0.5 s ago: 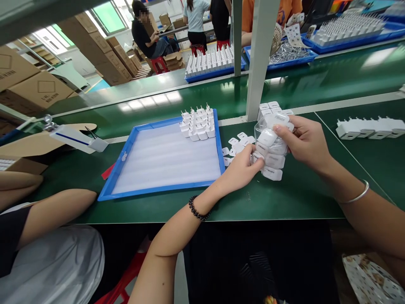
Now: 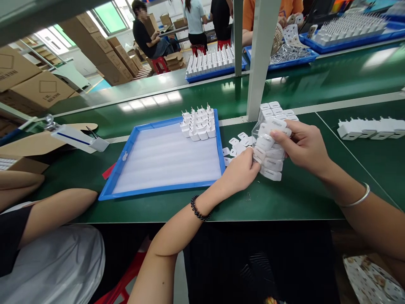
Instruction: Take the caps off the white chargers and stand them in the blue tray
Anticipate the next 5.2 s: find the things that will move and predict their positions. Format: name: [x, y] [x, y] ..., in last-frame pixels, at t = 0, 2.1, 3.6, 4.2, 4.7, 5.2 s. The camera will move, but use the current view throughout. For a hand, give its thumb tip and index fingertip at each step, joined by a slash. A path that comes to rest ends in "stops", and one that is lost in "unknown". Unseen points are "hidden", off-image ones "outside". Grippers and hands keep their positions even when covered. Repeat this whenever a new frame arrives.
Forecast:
sheet of white charger caps: [270, 152] [266, 153] [266, 153] [257, 161] [263, 165] [278, 150]
clear plastic film: [260, 132] [260, 131] [261, 138] [255, 153] [253, 166] [282, 131]
left hand: [258, 163]/[256, 163] [255, 159]/[259, 150] [257, 145]/[261, 137] [256, 154]/[252, 153] [252, 154]/[255, 147] [233, 132]/[228, 148]
right hand: [272, 134]/[286, 145] [271, 127]/[279, 137] [263, 130]/[268, 136] [253, 143]/[263, 150] [257, 141]/[266, 150] [279, 118]/[283, 129]

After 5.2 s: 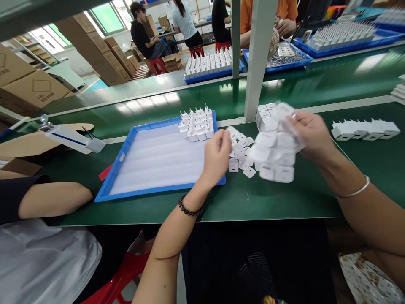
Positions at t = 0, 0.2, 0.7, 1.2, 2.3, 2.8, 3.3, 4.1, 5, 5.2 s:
sheet of white charger caps: [275, 150] [284, 155] [274, 177] [275, 178] [278, 181] [285, 184] [281, 168] [271, 164] [275, 168] [273, 168]
clear plastic film: [278, 132] [281, 137] [270, 170] [266, 168] [264, 172] [260, 171] [265, 138] [255, 152] stops
left hand: [231, 133]/[227, 149] [238, 146]/[226, 155] [258, 147]/[258, 138] [255, 151]/[259, 148] [258, 152]/[244, 139] [236, 144]/[247, 130] [242, 151]/[251, 144] [264, 155]/[261, 150] [261, 149]/[261, 153] [259, 152]/[260, 158]
right hand: [276, 119]/[279, 131] [283, 116]/[291, 131] [254, 151]/[262, 158] [258, 146]/[263, 158] [251, 154]/[266, 164] [255, 165]/[275, 166] [268, 134]/[280, 148] [258, 141]/[266, 152] [266, 136]/[275, 150] [262, 137]/[273, 152]

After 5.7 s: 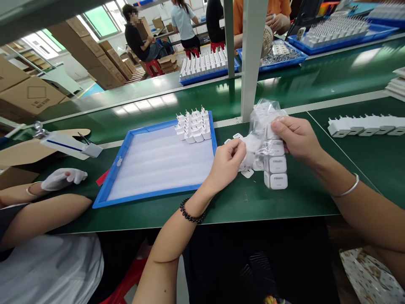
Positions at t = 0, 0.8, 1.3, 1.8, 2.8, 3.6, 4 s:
sheet of white charger caps: [273, 159] [269, 157] [266, 156] [268, 157] [264, 150] [256, 146] [249, 146]
clear plastic film: [261, 131] [257, 136] [255, 136] [259, 129] [265, 116] [286, 97] [325, 65]
left hand: [247, 145]/[237, 159] [256, 151]/[253, 147] [259, 153]/[247, 155] [252, 153]/[246, 137] [251, 147]/[247, 151] [255, 153]/[244, 147] [250, 153]/[238, 148]
right hand: [267, 126]/[277, 143] [268, 127]/[274, 141] [266, 128]/[269, 141] [265, 123]/[276, 140] [271, 114]/[276, 130] [282, 106]/[288, 111] [323, 81]/[333, 91]

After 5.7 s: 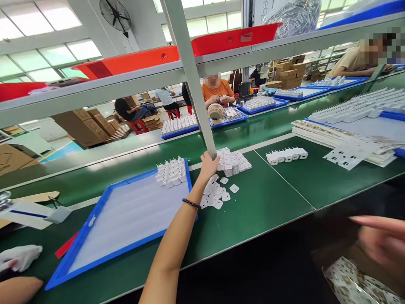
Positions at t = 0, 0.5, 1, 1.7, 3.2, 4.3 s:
white charger: [271, 159] [271, 159] [271, 159] [235, 171] [209, 189] [208, 190]
left hand: [220, 159]/[212, 153] [198, 174]/[201, 170] [196, 178]/[201, 179] [226, 199]/[221, 174] [220, 192]/[215, 186] [223, 196]/[215, 188]

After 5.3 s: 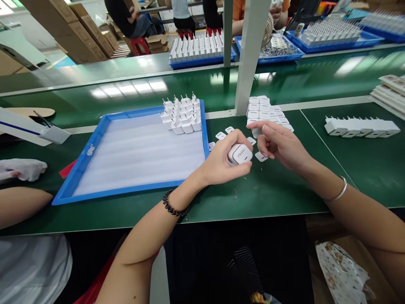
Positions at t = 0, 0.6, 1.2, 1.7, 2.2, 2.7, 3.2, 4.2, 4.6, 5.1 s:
white charger: [237, 154] [188, 125] [165, 125] [165, 122] [167, 128] stops
white charger: [335, 127] [335, 127] [335, 127] [335, 124] [319, 130] [240, 145] [238, 143] [245, 150] stops
white charger cap: [261, 156] [261, 156] [261, 156] [261, 156] [261, 156] [261, 156] [258, 148] [259, 151] stops
left hand: [254, 166]/[247, 154] [197, 118]/[190, 120] [167, 135]/[163, 120] [171, 127]/[158, 111] [210, 125]/[211, 119] [242, 152]/[241, 139] [252, 153]/[241, 142] [258, 160]/[259, 146] stops
right hand: [259, 126]/[247, 131] [274, 111]/[263, 115] [269, 117]/[265, 116] [331, 110]/[332, 110] [299, 129]/[327, 126] [256, 154]/[258, 148] [254, 150]/[252, 141] [259, 151]/[264, 148] [259, 150]/[264, 149] [256, 154]/[270, 146]

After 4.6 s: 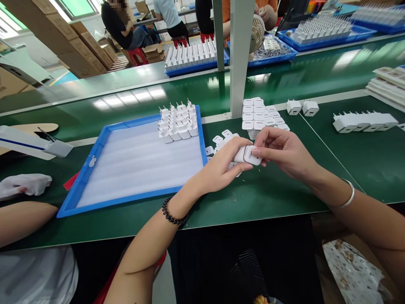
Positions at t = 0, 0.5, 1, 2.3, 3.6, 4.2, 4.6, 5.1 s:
white charger: [241, 155] [240, 156] [242, 157] [246, 158] [243, 174] [252, 175] [182, 126] [191, 133]
white charger cap: [252, 155] [252, 156] [253, 157] [253, 158] [245, 174] [254, 177] hidden hidden
left hand: [253, 164]/[255, 151] [253, 165]/[253, 152] [254, 167]/[255, 155] [258, 170]/[260, 157] [268, 177]/[255, 182] [257, 174]/[266, 177] [184, 107]/[191, 121] [193, 137]/[196, 129]
right hand: [252, 154]/[258, 152] [249, 158]/[264, 149] [250, 159]/[263, 150] [249, 157]/[264, 151] [259, 125]/[264, 134] [260, 121]/[265, 132] [333, 74]/[336, 85] [354, 97]/[359, 98]

